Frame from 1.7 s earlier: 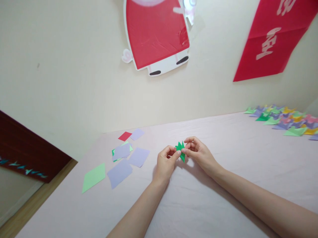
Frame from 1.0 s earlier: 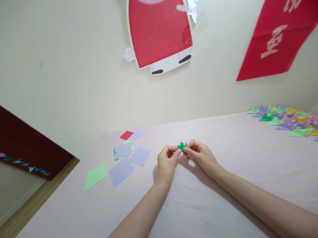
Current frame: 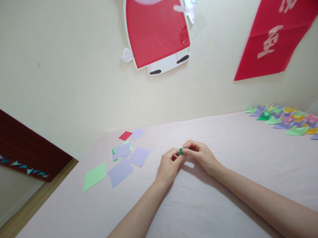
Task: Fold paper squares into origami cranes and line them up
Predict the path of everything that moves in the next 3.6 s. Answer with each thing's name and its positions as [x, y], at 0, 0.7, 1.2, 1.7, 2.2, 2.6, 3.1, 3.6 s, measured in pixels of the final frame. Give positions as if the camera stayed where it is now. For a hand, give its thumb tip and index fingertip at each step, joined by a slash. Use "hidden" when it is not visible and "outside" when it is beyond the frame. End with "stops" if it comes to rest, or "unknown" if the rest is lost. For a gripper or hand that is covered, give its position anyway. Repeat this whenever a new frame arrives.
dark green origami crane: [180, 152] [182, 155] [181, 153] [183, 152] [181, 148] [179, 145] [179, 147] [196, 153]
left hand: [186, 154]/[186, 157] [185, 158]/[184, 163] [185, 157]/[184, 161] [186, 156]/[186, 161] [183, 154]/[185, 158] [182, 152]/[184, 155] [183, 157]/[183, 154] [184, 155]/[184, 159]
right hand: [182, 151]/[185, 153] [183, 149]/[187, 156] [184, 147]/[187, 155] [186, 146]/[188, 154] [186, 146]/[185, 150] [185, 145]/[183, 152] [183, 152]/[180, 154] [198, 156]/[197, 159]

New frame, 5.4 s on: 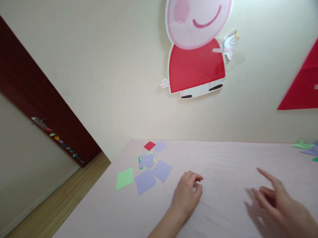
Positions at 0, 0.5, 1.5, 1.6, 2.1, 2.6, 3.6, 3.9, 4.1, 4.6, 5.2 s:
lavender paper square: [147, 161] [149, 160] [156, 159] [157, 159] [222, 188] [221, 188] [219, 196] [219, 196] [219, 196] [222, 196] [220, 198]
left hand: [196, 183]/[201, 178] [148, 168]/[149, 158] unknown

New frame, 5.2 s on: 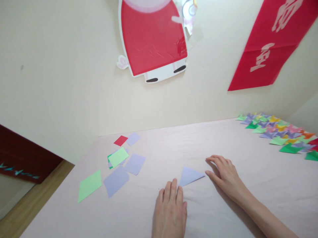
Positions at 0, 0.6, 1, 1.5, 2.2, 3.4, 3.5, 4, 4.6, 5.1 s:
lavender paper square: [188, 177] [193, 190] [200, 189] [196, 190] [191, 182] stops
left hand: [182, 200]/[181, 187] [186, 210]/[183, 183] [199, 219]/[193, 188] [200, 212]/[195, 195] [193, 206]/[191, 186] [205, 207]/[197, 186] [205, 207]/[197, 186] [204, 209]/[198, 188] [204, 207]/[197, 188] [191, 209]/[183, 192]
right hand: [208, 169]/[206, 162] [201, 182]/[194, 186] [204, 181]/[198, 187] [205, 188]/[197, 187] [199, 176]/[196, 179] [199, 176]/[195, 180] [200, 176]/[195, 180] [200, 176]/[195, 179] [197, 180]/[196, 180] [209, 180]/[206, 171]

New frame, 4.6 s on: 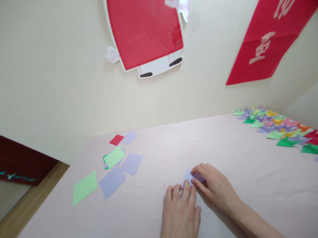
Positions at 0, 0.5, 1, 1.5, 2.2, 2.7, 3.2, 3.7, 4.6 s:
lavender paper square: [190, 177] [190, 179] [190, 181] [190, 179] [189, 174] [191, 173] [188, 172] stops
left hand: [202, 205]/[195, 186] [190, 207]/[181, 190] [184, 206]/[181, 179] [191, 204]/[188, 178] [196, 210]/[192, 179] [201, 208]/[193, 175] [209, 215]/[195, 179] [204, 210]/[194, 179] [202, 208]/[189, 179]
right hand: [195, 177]/[193, 177] [207, 177]/[203, 168] [201, 182]/[194, 174] [202, 177]/[195, 184] [195, 167]/[195, 171] [194, 168]/[191, 168] [192, 166]/[190, 167] [192, 165]/[191, 168] [190, 169]/[189, 167]

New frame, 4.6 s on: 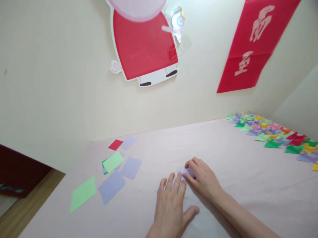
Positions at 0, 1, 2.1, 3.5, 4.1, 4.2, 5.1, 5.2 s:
lavender paper square: [185, 173] [189, 177] [184, 182] [180, 179] stops
left hand: [199, 208]/[186, 181] [185, 183]/[186, 168] [179, 199]/[181, 194] [201, 219]/[185, 185] stops
right hand: [187, 171]/[186, 169] [200, 174]/[195, 175] [190, 180]/[192, 184] [182, 173]/[187, 178] [182, 172]/[186, 178] [182, 172]/[186, 178] [184, 179]/[180, 170] [185, 180]/[180, 172]

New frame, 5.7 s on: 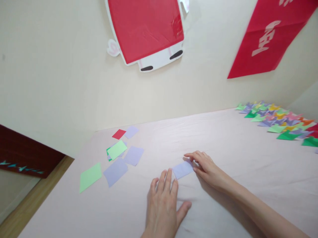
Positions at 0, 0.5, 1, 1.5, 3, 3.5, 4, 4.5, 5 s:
lavender paper square: [182, 170] [185, 172] [177, 154] [167, 158] [176, 157] [175, 162] [171, 153] [172, 159] [171, 157]
left hand: [188, 200]/[178, 182] [178, 181]/[179, 168] [175, 157]/[176, 153] [167, 156]/[167, 153] [174, 157]/[174, 155] [174, 159]/[169, 149] [175, 160]/[168, 148] [169, 156]/[166, 150] [177, 162]/[169, 149]
right hand: [196, 167]/[185, 158] [196, 172]/[189, 168] [189, 156]/[191, 160] [177, 157]/[173, 155] [176, 155]/[175, 155] [179, 152]/[174, 144] [179, 156]/[176, 153] [179, 156]/[176, 156] [180, 153]/[177, 155]

